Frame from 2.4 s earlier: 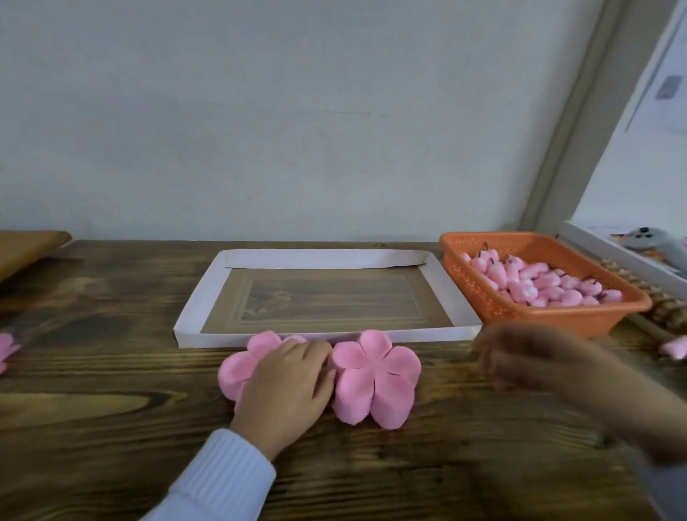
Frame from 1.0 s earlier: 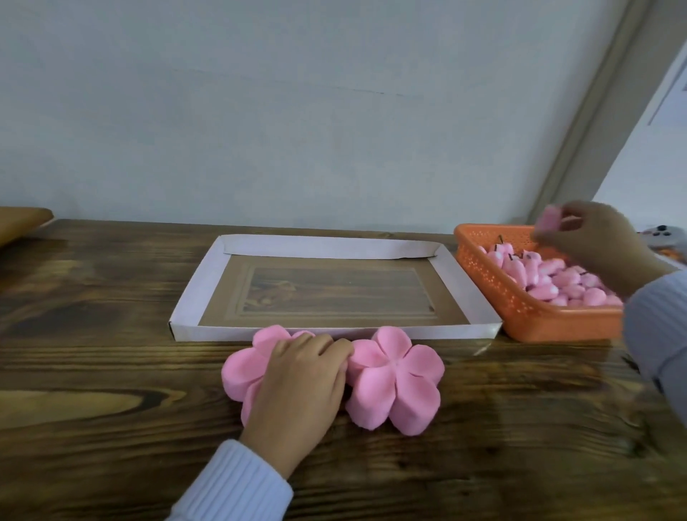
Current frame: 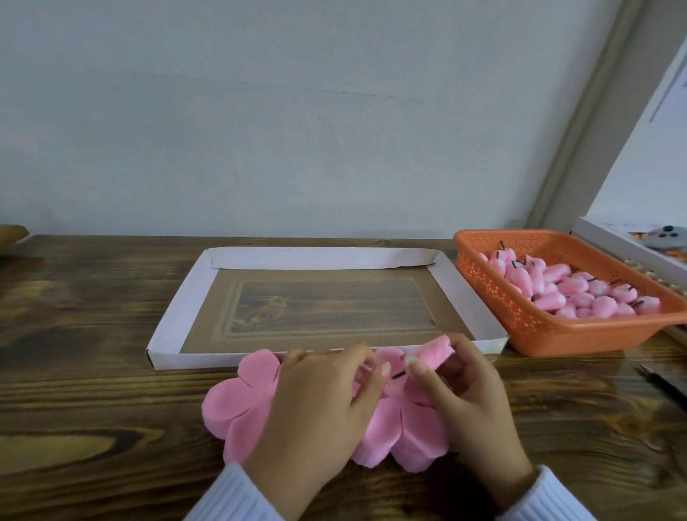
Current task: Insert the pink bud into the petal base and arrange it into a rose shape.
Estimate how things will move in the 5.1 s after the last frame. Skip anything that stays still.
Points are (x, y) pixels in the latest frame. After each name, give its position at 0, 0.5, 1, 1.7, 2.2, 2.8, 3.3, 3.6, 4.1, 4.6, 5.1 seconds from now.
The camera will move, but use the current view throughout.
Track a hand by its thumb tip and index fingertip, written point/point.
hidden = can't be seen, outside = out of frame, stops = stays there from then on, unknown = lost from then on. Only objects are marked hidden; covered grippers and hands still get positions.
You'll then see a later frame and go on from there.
pink foam bud with stem: (433, 353) (441, 353) (431, 326) (382, 331) (365, 338) (344, 348) (338, 352) (345, 368) (361, 360) (366, 347) (391, 327)
pink five-petal foam layer: (403, 392) (379, 390) (345, 360) (354, 355) (384, 354) (348, 353) (341, 356) (348, 371) (363, 363) (368, 350) (390, 330)
left hand: (392, 362)/(388, 371) (355, 372)/(357, 357) (306, 330)/(313, 343) (348, 334)/(348, 337) (422, 324)/(396, 276) (383, 347)/(370, 310) (377, 360)/(348, 296) (390, 370)/(351, 271) (414, 381)/(387, 309) (405, 358)/(395, 316) (369, 326)/(340, 317)
right hand: (408, 364)/(415, 361) (419, 356)/(424, 351) (409, 340)/(419, 307) (359, 362)/(362, 333) (386, 397)/(353, 340) (360, 373)/(350, 361) (323, 334)/(321, 336) (328, 353)/(321, 350) (363, 327)/(350, 335) (373, 310)/(362, 317) (413, 291)/(380, 299)

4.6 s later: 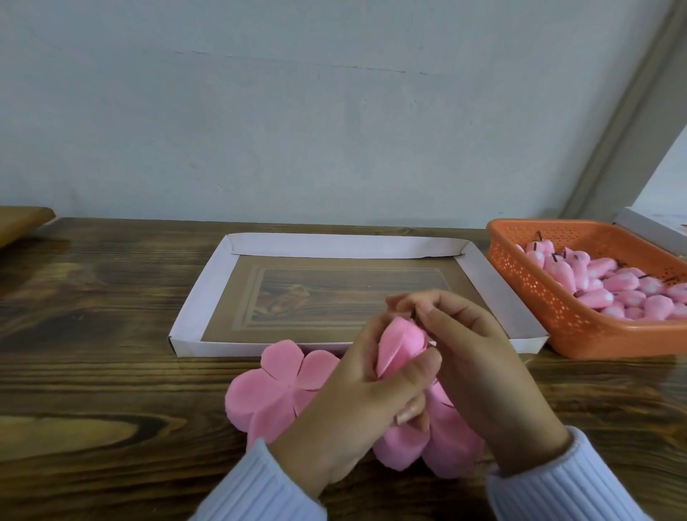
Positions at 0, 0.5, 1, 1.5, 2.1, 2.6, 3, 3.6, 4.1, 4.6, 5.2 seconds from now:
pink foam bud with stem: (400, 346) (428, 325) (419, 333) (422, 333) (389, 365) (389, 360) (391, 356) (342, 340) (349, 344) (349, 349) (353, 350)
pink five-petal foam layer: (400, 348) (425, 327) (415, 330) (419, 331) (389, 367) (389, 361) (391, 359) (353, 339) (356, 346) stops
left hand: (447, 361)/(432, 312) (407, 323)/(371, 311) (408, 331)/(389, 315) (418, 341)/(413, 348) (428, 370)/(391, 256) (431, 386)/(386, 264) (413, 367)/(370, 270) (420, 346)/(411, 298) (423, 346)/(420, 307) (416, 337)/(424, 320) (418, 340)/(415, 340)
right hand: (410, 306)/(397, 312) (454, 286)/(415, 294) (441, 294)/(401, 298) (431, 296)/(405, 306) (386, 327)/(363, 334) (400, 327)/(367, 348) (376, 346)/(379, 350) (370, 357)/(351, 330) (367, 351)/(334, 340) (362, 354)/(332, 338) (373, 353)/(331, 340)

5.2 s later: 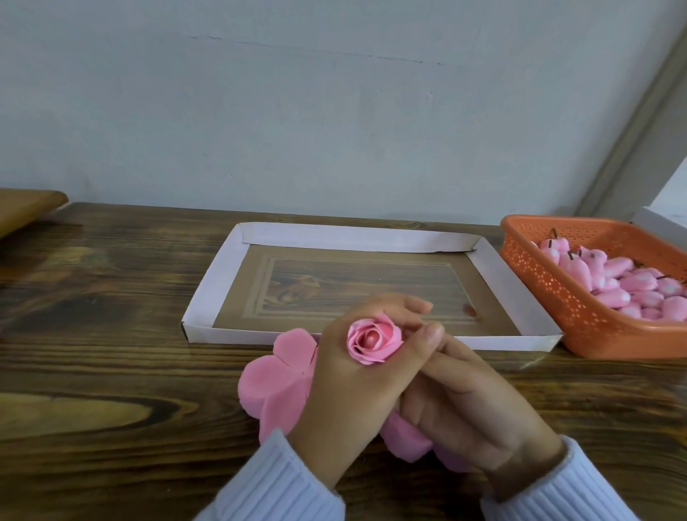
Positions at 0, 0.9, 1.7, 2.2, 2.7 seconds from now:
pink foam bud with stem: (371, 339) (362, 335) (256, 309) (257, 313) (245, 308)
pink five-petal foam layer: (375, 341) (367, 338) (256, 309) (257, 313) (245, 308)
pink five-petal foam layer: (294, 376) (294, 376) (294, 376) (307, 376) (329, 358)
left hand: (439, 331)/(436, 331) (419, 321)/(424, 315) (250, 260)/(249, 265) (232, 257)/(248, 288) (226, 276)/(252, 284)
right hand: (391, 343)/(347, 329) (385, 345)/(350, 320) (319, 345)/(334, 336) (333, 403)/(334, 383) (357, 322)/(353, 332)

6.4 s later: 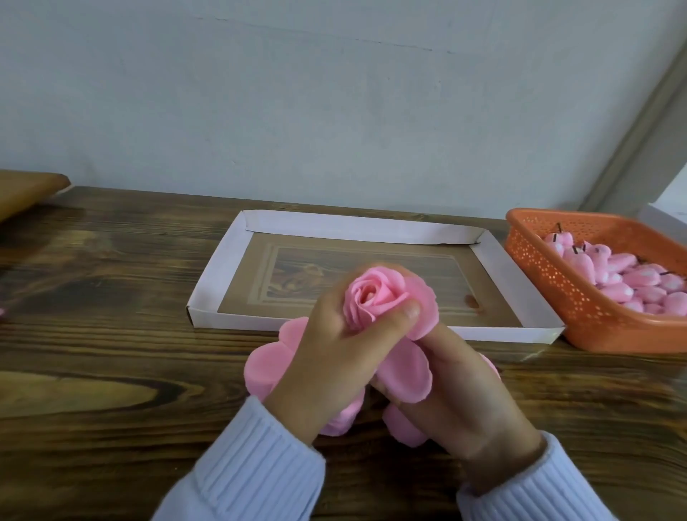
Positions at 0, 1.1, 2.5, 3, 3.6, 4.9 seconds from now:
pink foam bud with stem: (370, 292) (368, 292) (325, 277) (334, 281) (354, 293) (386, 296)
pink five-petal foam layer: (375, 295) (371, 297) (328, 279) (337, 283) (359, 296) (388, 301)
pink five-petal foam layer: (399, 333) (397, 327) (359, 310) (373, 310) (392, 316) (409, 312)
left hand: (417, 303)/(433, 276) (402, 302)/(409, 271) (378, 281)/(376, 275) (383, 275)/(377, 274) (408, 313)/(406, 293) (402, 360)/(413, 294)
right hand: (380, 306)/(342, 301) (401, 309)/(392, 296) (385, 325)/(378, 309) (396, 306)/(409, 352) (420, 290)/(417, 315) (435, 302)/(431, 298)

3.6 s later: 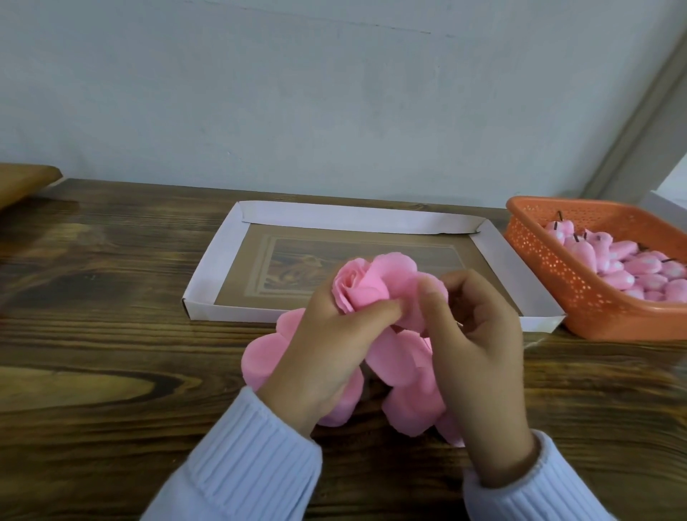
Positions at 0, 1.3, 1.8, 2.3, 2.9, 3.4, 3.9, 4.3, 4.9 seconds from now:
pink foam bud with stem: (352, 283) (384, 286) (390, 281) (386, 294) (366, 278) (369, 302) (344, 285) (365, 282) (354, 295)
pink five-petal foam layer: (356, 286) (386, 290) (392, 286) (388, 299) (370, 282) (372, 305) (349, 289) (370, 286) (357, 296)
pink five-petal foam layer: (391, 305) (408, 301) (412, 298) (408, 309) (383, 292) (378, 311) (364, 300) (377, 292) (361, 298)
left hand: (407, 302)/(405, 282) (401, 350)/(412, 283) (416, 338)/(413, 278) (425, 352)/(429, 288) (428, 302)/(409, 292) (425, 323)/(405, 287) (388, 258)/(393, 281) (434, 306)/(425, 277) (423, 294)/(411, 301)
right hand: (419, 279)/(416, 304) (435, 291)/(430, 286) (438, 285)/(444, 282) (432, 295)/(444, 280) (438, 279)/(431, 283) (395, 303)/(358, 284) (372, 305)/(349, 293) (387, 296)/(343, 286) (380, 301)/(342, 286)

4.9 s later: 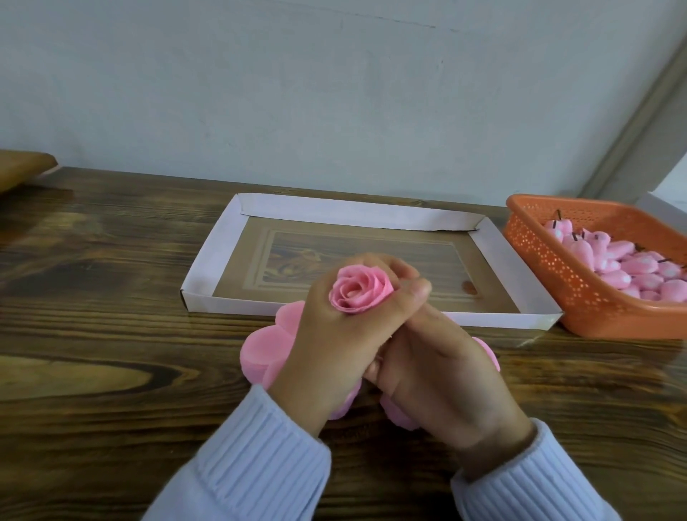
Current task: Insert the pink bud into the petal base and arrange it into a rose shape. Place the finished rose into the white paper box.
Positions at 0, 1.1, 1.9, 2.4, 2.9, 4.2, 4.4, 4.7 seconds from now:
pink foam bud with stem: (356, 288) (363, 292) (369, 295) (372, 301) (355, 291) (240, 234) (235, 262) hidden
pink five-petal foam layer: (360, 289) (366, 294) (373, 297) (375, 302) (360, 292) (240, 234) (235, 262) hidden
pink five-petal foam layer: (364, 291) (370, 296) (376, 300) (378, 305) (364, 294) (240, 235) (235, 263) hidden
left hand: (426, 288)/(414, 295) (443, 295)/(429, 301) (448, 305)/(419, 301) (445, 308)/(446, 306) (440, 291)/(441, 290) (248, 224)/(236, 239) (234, 253)/(235, 225) (218, 261)/(211, 279)
right hand: (382, 295)/(344, 279) (380, 294)/(337, 277) (384, 296)/(337, 279) (386, 300)/(342, 294) (389, 306)/(347, 318) (416, 277)/(363, 262) (413, 282)/(364, 266) (412, 290)/(368, 273)

